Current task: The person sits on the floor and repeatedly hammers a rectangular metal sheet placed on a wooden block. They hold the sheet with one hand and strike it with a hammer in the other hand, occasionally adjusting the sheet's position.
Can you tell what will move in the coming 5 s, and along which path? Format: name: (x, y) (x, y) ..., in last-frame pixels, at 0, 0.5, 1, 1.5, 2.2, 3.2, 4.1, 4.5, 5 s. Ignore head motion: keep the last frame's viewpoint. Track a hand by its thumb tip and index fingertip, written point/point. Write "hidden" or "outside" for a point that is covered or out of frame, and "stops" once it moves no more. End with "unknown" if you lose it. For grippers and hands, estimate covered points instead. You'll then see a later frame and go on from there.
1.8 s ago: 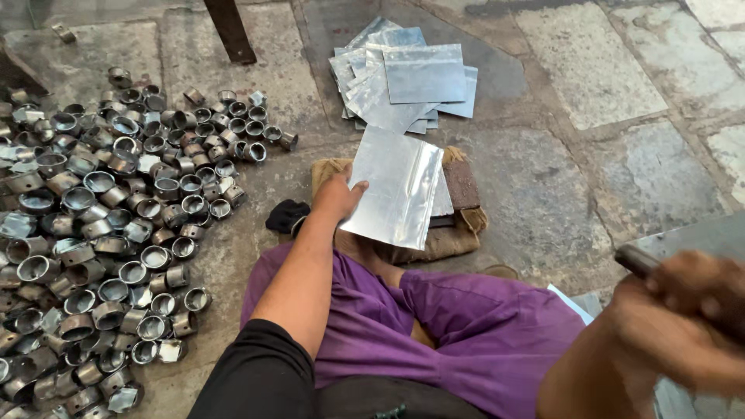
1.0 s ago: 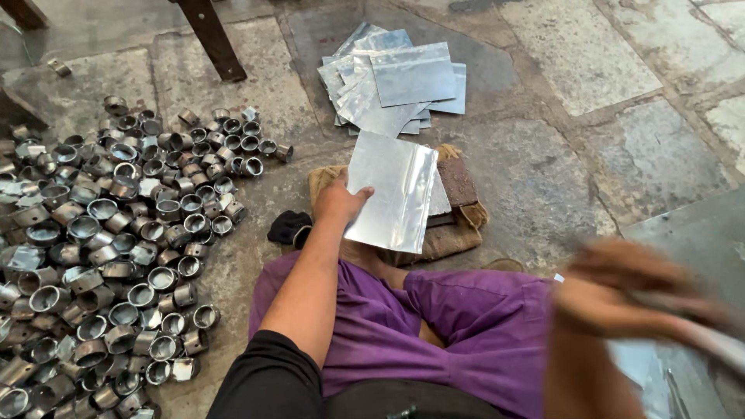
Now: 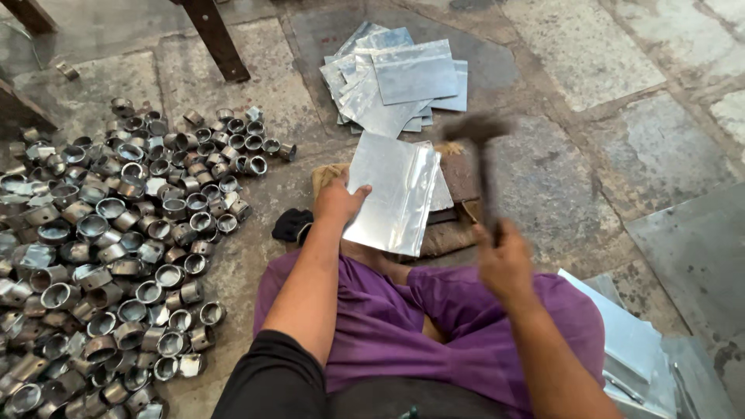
rectangular shiny metal sheet: (392, 193) (390, 199) (391, 206) stops
metal hammer: (484, 177) (436, 214) (712, 313) (700, 230) (691, 209) (488, 208) (461, 189) (663, 269) (677, 188)
right hand: (480, 232)/(487, 235) (459, 248)/(468, 243) (607, 263)/(608, 242) (634, 234)/(617, 229) (656, 227)/(630, 228) (473, 247)/(482, 232) (466, 224)/(479, 210) (554, 205)/(557, 197) (587, 187)/(601, 184)

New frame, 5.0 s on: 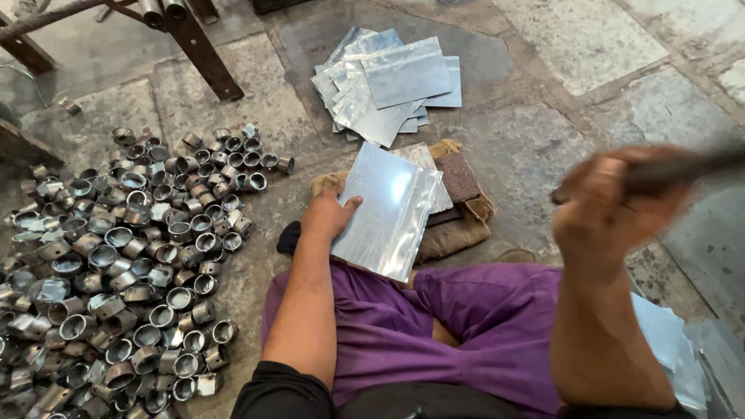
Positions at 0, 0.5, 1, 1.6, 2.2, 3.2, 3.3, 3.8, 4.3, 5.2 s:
rectangular shiny metal sheet: (387, 211) (386, 211) (386, 211) (386, 213) (388, 213) (389, 209) (389, 210) (389, 206) (387, 204) (383, 195)
metal hammer: (675, 171) (492, 140) (449, 177) (458, 149) (502, 149) (517, 176) (504, 194) (512, 206) (540, 202) (469, 170)
right hand: (579, 178)/(594, 172) (495, 193)/(503, 179) (470, 212)/(475, 192) (471, 196)/(481, 181) (484, 199)/(496, 187) (486, 223)/(496, 215) (482, 228)/(492, 219) (483, 231)/(493, 222) (491, 226)/(497, 223) (476, 227)/(482, 212)

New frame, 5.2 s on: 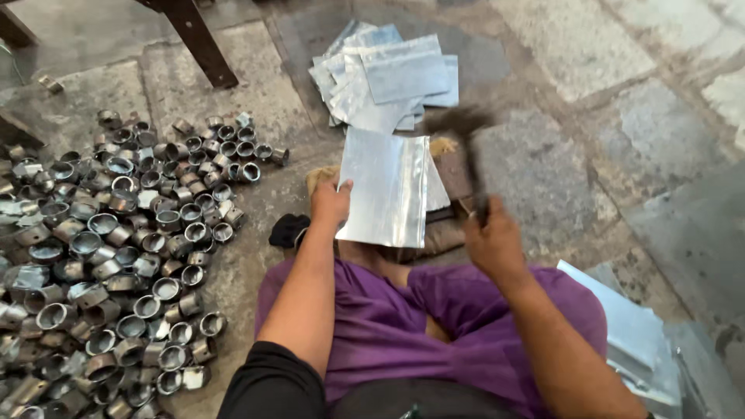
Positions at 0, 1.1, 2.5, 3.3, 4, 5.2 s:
rectangular shiny metal sheet: (383, 187) (385, 180) (384, 182) (384, 178) (383, 177) (371, 170)
metal hammer: (471, 163) (504, 147) (437, 208) (494, 181) (442, 200) (468, 198)
right hand: (477, 219)/(483, 204) (489, 206)/(499, 199) (464, 245)/(469, 227) (476, 217)/(487, 206) (469, 240)/(473, 224) (467, 244)/(475, 245)

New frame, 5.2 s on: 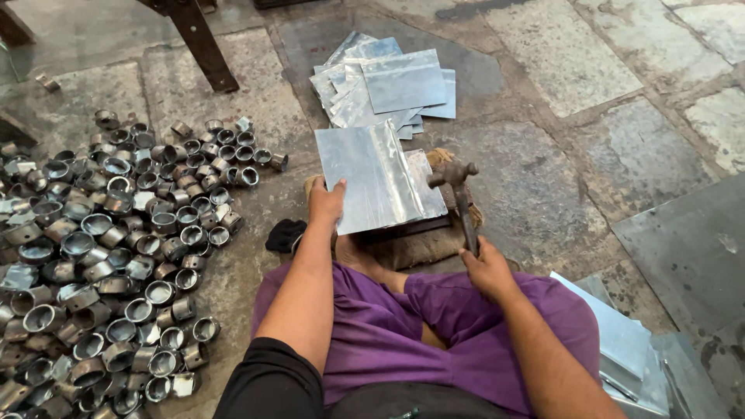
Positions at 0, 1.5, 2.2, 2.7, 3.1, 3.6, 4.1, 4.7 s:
rectangular shiny metal sheet: (368, 177) (361, 194) (386, 195) (374, 188) (364, 174) (363, 171) (365, 171) (369, 175)
metal hammer: (462, 207) (463, 226) (460, 227) (467, 226) (682, 232) (481, 194) (433, 223) (433, 229)
left hand: (343, 181)/(336, 178) (337, 192)/(334, 189) (335, 196)/(336, 173) (352, 191)/(338, 199) (354, 184)/(333, 189) (356, 180)/(329, 186) (357, 182)/(327, 182) (359, 184)/(335, 185)
right hand: (460, 253)/(467, 254) (464, 217)/(456, 225) (455, 219)/(451, 225) (459, 227)/(460, 227) (621, 239)/(626, 214) (479, 230)/(487, 210) (444, 238)/(447, 221) (454, 234)/(459, 222)

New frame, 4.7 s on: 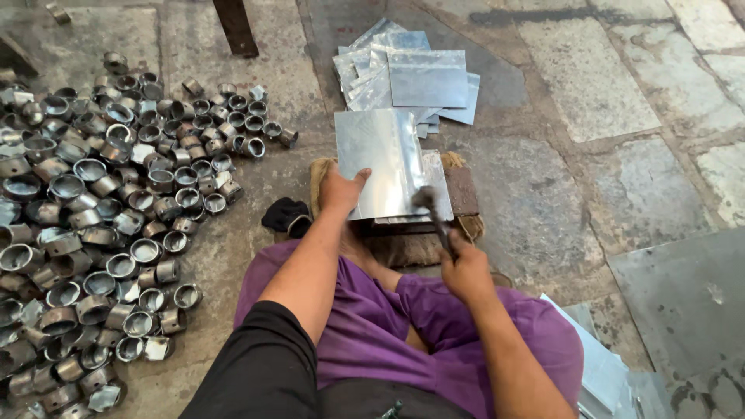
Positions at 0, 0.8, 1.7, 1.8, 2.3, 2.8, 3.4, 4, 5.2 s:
rectangular shiny metal sheet: (381, 164) (383, 169) (388, 179) (390, 178) (390, 183) (390, 188) (388, 189) (391, 192) (395, 202)
metal hammer: (439, 227) (499, 197) (658, 262) (536, 237) (637, 252) (559, 197) (494, 184) (469, 198) (451, 209)
left hand: (369, 171)/(345, 168) (371, 177)/(348, 171) (373, 184)/(349, 173) (374, 184)/(348, 171) (372, 187)/(347, 174) (371, 190)/(348, 178) (372, 186)/(350, 177) stops
right hand: (459, 235)/(465, 225) (494, 230)/(503, 215) (587, 261)/(596, 239) (510, 246)/(511, 239) (557, 257)/(575, 224) (538, 231)/(560, 202) (492, 220)/(508, 203) (466, 226)/(475, 209) (459, 224)/(463, 212)

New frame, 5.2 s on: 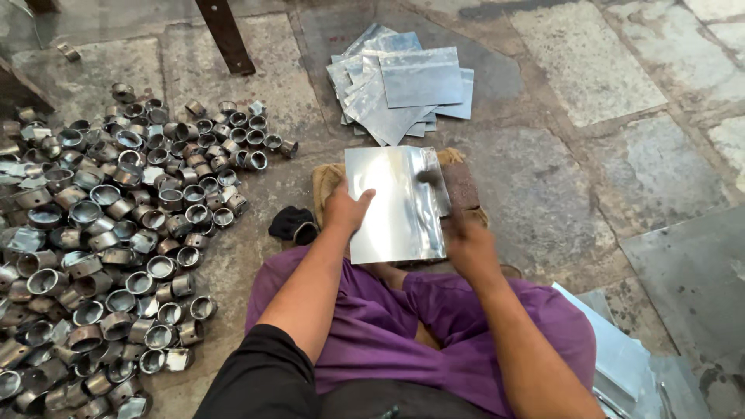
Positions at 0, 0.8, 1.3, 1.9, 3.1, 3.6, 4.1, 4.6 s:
rectangular shiny metal sheet: (393, 204) (391, 206) (395, 210) (395, 218) (396, 218) (395, 220) (376, 194) (382, 206)
metal hammer: (447, 207) (455, 182) (533, 202) (576, 198) (459, 170) (432, 177) (474, 222) (489, 201)
left hand: (374, 191)/(350, 177) (370, 195)/(347, 181) (376, 194)/(340, 171) (376, 199)/(344, 175) (374, 198)/(348, 179) (372, 200)/(346, 184) (349, 184)/(340, 182) (360, 192)/(342, 173)
right hand: (456, 222)/(460, 209) (457, 206)/(464, 193) (504, 212)/(517, 205) (529, 205)/(545, 182) (460, 181)/(466, 164) (443, 188)/(451, 170) (470, 230)/(475, 223) (485, 217)/(497, 201)

